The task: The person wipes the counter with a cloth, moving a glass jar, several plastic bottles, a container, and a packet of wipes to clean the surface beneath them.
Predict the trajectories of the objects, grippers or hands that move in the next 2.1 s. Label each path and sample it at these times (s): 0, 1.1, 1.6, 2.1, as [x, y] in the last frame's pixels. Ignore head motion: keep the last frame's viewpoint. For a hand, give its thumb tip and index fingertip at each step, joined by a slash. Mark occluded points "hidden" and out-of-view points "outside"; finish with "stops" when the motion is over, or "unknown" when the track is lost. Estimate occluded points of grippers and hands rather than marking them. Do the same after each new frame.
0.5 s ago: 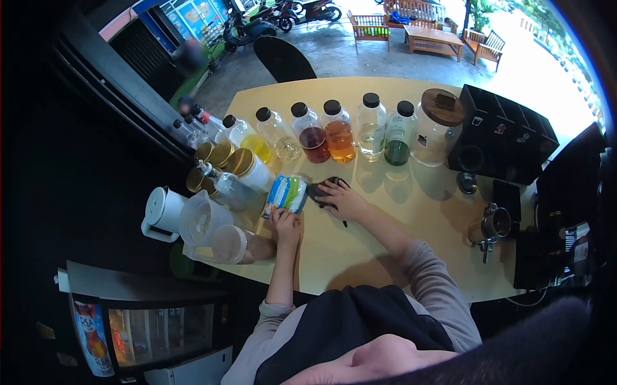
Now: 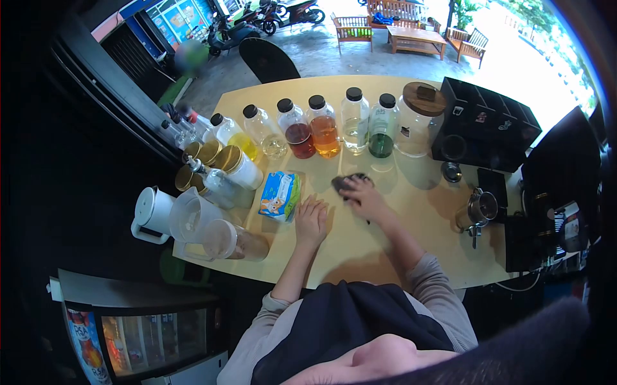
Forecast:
dark cleaning cloth: [349, 185] [364, 226] [354, 223] [407, 270]
left hand: [322, 209]/[323, 203] [300, 203]/[298, 191] [319, 239]/[324, 225] [350, 258]/[359, 246]
right hand: [351, 202]/[342, 191] [367, 243]/[359, 232] [350, 239]/[346, 227] [398, 283]/[398, 271]

